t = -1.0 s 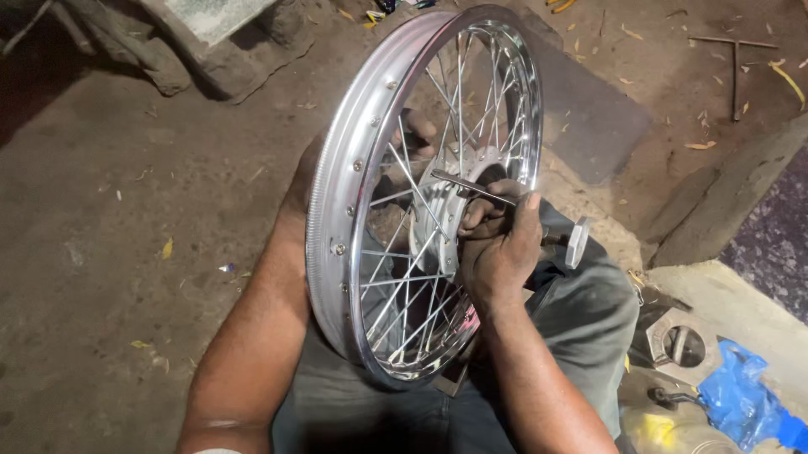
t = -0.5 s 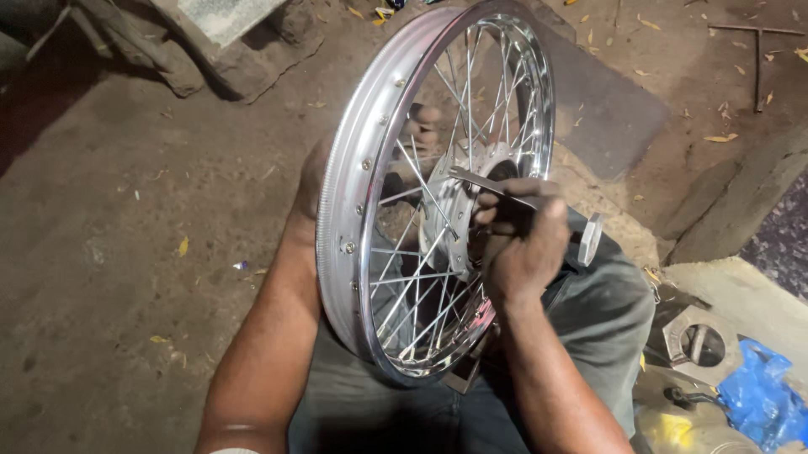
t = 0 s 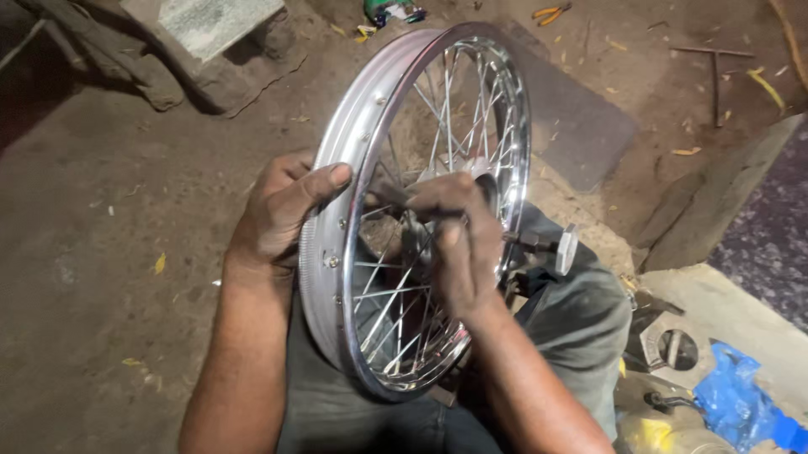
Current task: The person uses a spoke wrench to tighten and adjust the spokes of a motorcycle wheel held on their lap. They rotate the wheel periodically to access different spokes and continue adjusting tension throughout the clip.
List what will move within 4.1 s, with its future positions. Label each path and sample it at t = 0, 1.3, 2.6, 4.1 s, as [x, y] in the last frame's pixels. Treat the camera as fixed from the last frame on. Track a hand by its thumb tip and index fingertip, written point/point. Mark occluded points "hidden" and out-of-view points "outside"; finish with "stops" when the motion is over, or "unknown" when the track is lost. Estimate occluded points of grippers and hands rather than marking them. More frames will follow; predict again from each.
metal spoke wrench: [410, 202] hidden [379, 262] [416, 137]
left hand: [340, 171]/[357, 187] [341, 160]/[366, 158] [332, 163]/[363, 169] [347, 174]/[369, 188]
right hand: [448, 224]/[417, 208] [387, 268]/[380, 227] [360, 285]/[368, 238] [459, 107]/[418, 136]

